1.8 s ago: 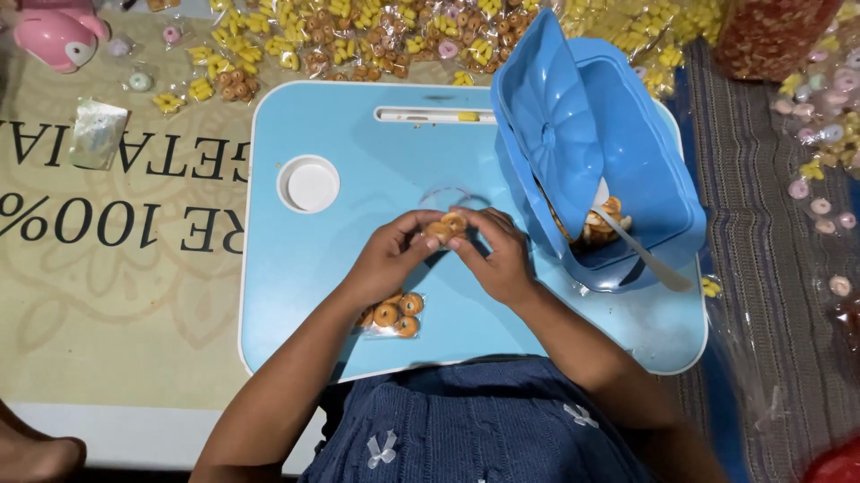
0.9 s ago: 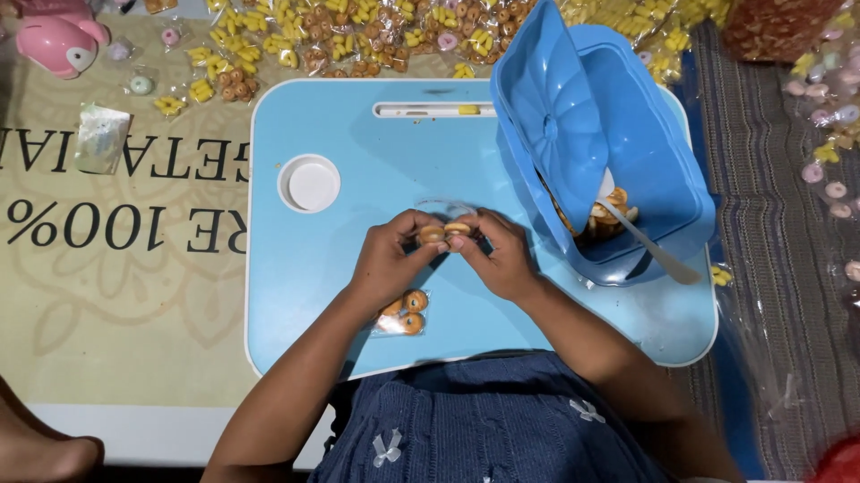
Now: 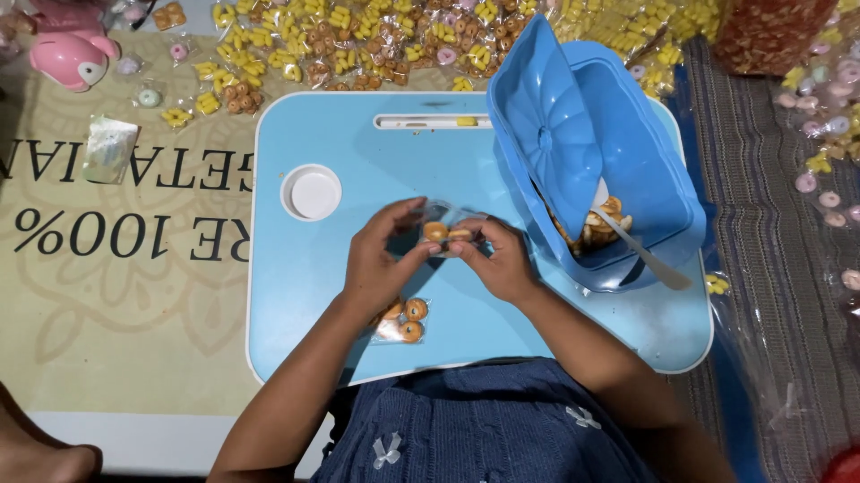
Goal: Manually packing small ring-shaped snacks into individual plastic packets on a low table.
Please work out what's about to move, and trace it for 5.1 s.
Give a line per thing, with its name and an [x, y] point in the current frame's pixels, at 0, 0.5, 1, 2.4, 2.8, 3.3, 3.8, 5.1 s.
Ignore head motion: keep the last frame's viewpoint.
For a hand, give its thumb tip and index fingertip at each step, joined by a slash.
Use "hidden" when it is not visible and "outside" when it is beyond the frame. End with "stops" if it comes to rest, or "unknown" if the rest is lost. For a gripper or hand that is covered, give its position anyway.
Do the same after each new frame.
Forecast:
clear packet of brown ring snacks: [447, 232] [434, 236] [418, 227] [425, 222] [429, 228] [436, 240] [437, 254] [440, 272]
left hand: [439, 246]/[420, 201] [435, 235]/[434, 212] [422, 224]/[416, 202] [429, 221]/[427, 204] [434, 227]/[430, 200] [447, 242]/[447, 212] [443, 243]/[451, 229] [446, 266]/[453, 250]
right hand: [453, 243]/[457, 232] [445, 255]/[465, 203] [510, 471]/[475, 438] [490, 373]/[464, 350] [474, 204]/[472, 216] [450, 228]/[451, 223] [451, 230]/[449, 223] [456, 228]/[454, 236]

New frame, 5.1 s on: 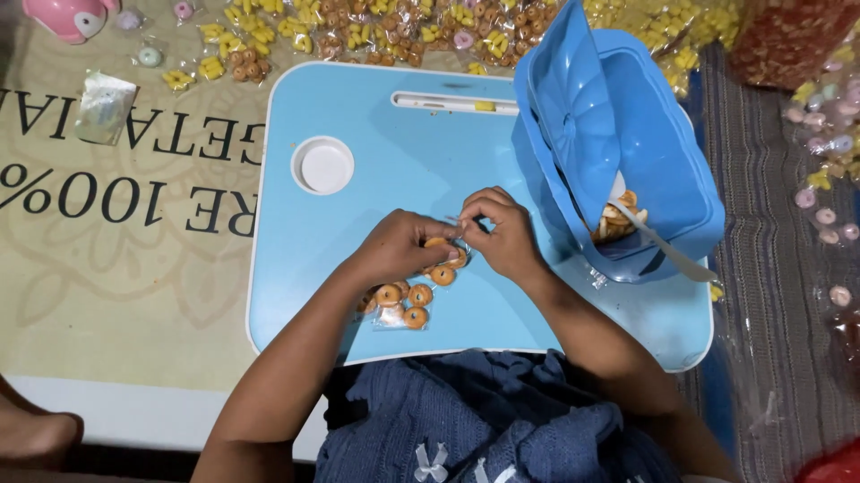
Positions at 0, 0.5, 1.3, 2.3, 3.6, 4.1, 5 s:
clear packet of brown ring snacks: [445, 260] [445, 259] [438, 222] [436, 213] stops
left hand: [452, 255]/[459, 239] [452, 252]/[462, 237] [439, 210]/[444, 190] [436, 203]/[439, 187] stops
right hand: [464, 217]/[462, 225] [469, 216]/[466, 221] [472, 207]/[462, 220] [493, 221]/[490, 250] [470, 225]/[475, 248] [498, 203]/[465, 199] [492, 224]/[480, 245]

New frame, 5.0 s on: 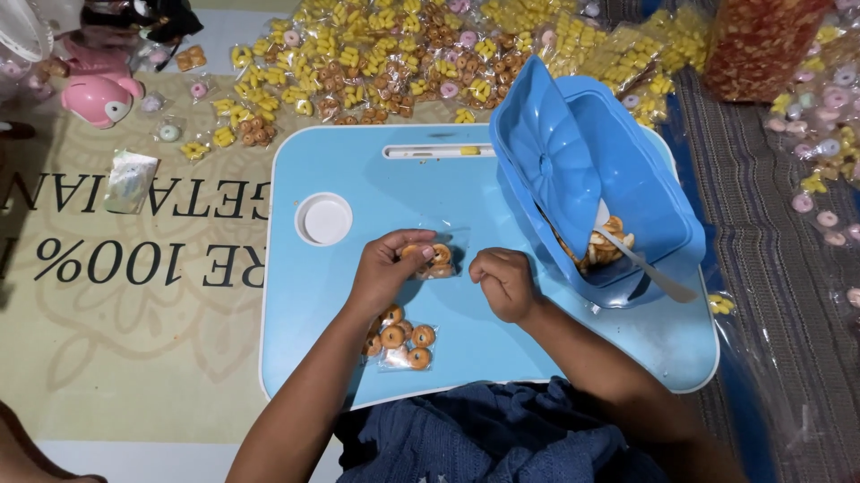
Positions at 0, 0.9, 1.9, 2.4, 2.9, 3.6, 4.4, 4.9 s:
clear packet of brown ring snacks: [434, 258] [434, 258] [435, 259] [436, 265] [441, 269] [452, 265] [456, 268] [458, 273]
left hand: [430, 249]/[433, 233] [429, 248]/[432, 234] [433, 251]/[434, 236] [439, 255]/[442, 242] [450, 267]/[452, 254] [441, 264]/[445, 250] [437, 258]/[444, 245] [444, 264]/[452, 251]
right hand: [485, 264]/[476, 285] [470, 249]/[455, 245] [468, 249]/[462, 250] [460, 256]/[455, 249] [453, 263]/[452, 253] [461, 262]/[462, 259] [473, 248]/[468, 244] [471, 258]/[470, 249]

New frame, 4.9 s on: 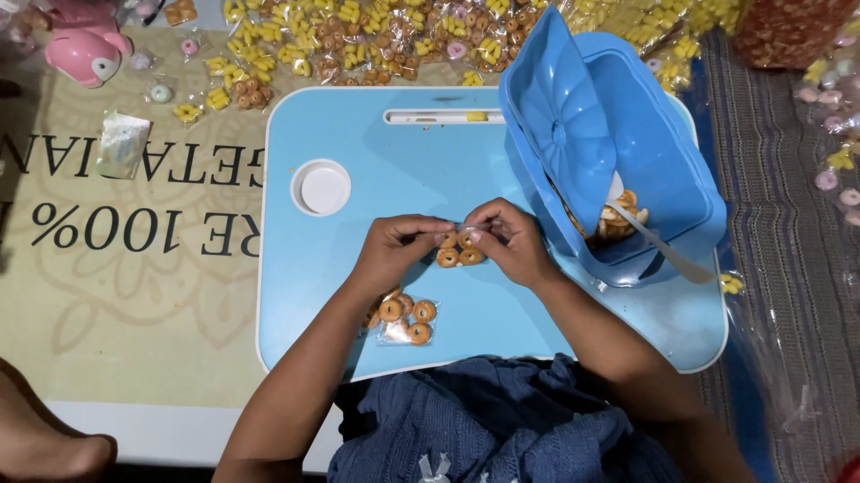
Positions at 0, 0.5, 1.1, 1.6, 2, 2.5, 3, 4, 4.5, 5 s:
clear packet of brown ring snacks: [458, 247] [462, 248] [456, 250] [451, 240] [452, 176] hidden hidden hidden hidden hidden
clear packet of brown ring snacks: [407, 322] [407, 322] [407, 322] [407, 322] [407, 322] [401, 307] [438, 257] [429, 242] [445, 250] [443, 234]
clear packet of brown ring snacks: [382, 306] [382, 306] [382, 306] [382, 306] [382, 306] [377, 279] [423, 228] [465, 214] stops
left hand: [444, 237]/[452, 223] [445, 241]/[455, 230] [438, 237]/[454, 235] [445, 241]/[444, 220] [385, 198]/[389, 177] [343, 192]/[347, 174] [420, 223]/[422, 210] [437, 242]/[430, 243] [458, 269]/[458, 235] [442, 238]/[446, 211]
right hand: [472, 231]/[471, 221] [478, 223]/[466, 228] [485, 227]/[467, 235] [462, 238]/[462, 237] [486, 231]/[479, 200] [413, 336]/[397, 314] [445, 265]/[445, 248] [445, 253]/[438, 229] [458, 244]/[454, 224] [495, 226]/[478, 215]

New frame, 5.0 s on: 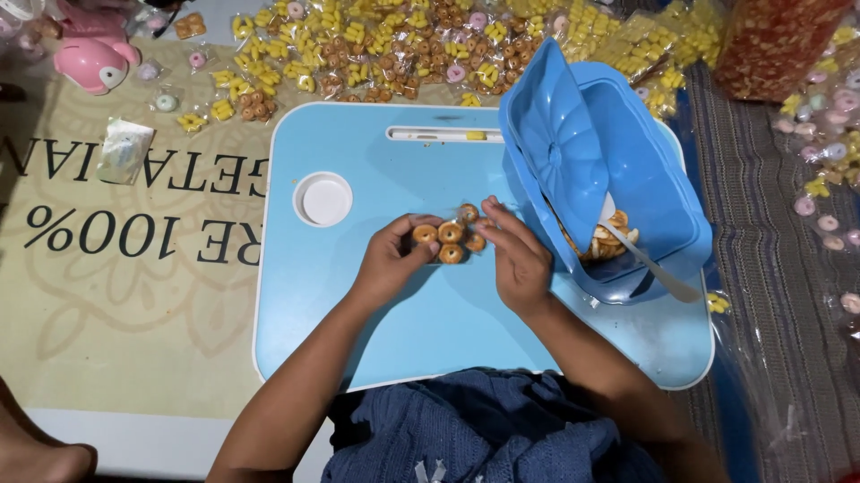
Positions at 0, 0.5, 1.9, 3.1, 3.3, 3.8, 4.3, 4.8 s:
clear packet of brown ring snacks: [442, 241] [444, 244] [444, 297] [415, 248] [416, 236] [435, 247] [457, 254] [446, 242]
left hand: [441, 246]/[445, 220] [444, 244]/[448, 229] [448, 267]/[450, 280] [397, 214]/[413, 209] [388, 206]/[404, 199] [412, 221]/[429, 214] [445, 245]/[452, 227] [423, 230]/[436, 218]
right hand: [492, 235]/[476, 225] [469, 243]/[476, 214] [461, 251]/[456, 260] [481, 236]/[468, 245] [447, 278]/[447, 285] [467, 242]/[465, 231] [471, 238]/[468, 230] [494, 231]/[495, 263]

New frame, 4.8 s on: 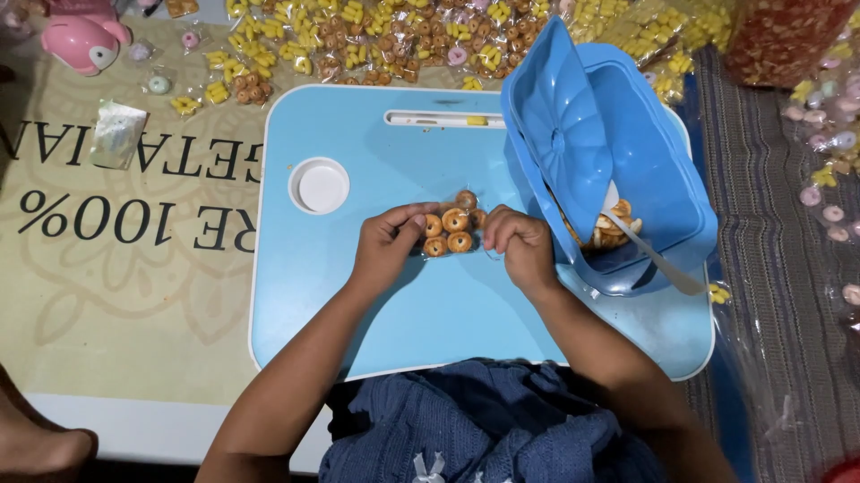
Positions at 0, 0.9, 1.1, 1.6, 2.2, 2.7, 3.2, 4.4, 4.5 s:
right hand: [494, 220]/[495, 254] [509, 222]/[495, 251] [506, 219]/[482, 213] [495, 237]/[483, 252] [487, 226]/[476, 235] [478, 237]/[505, 262] [473, 232]/[474, 233] [485, 224]/[475, 220] [485, 227]/[470, 231]

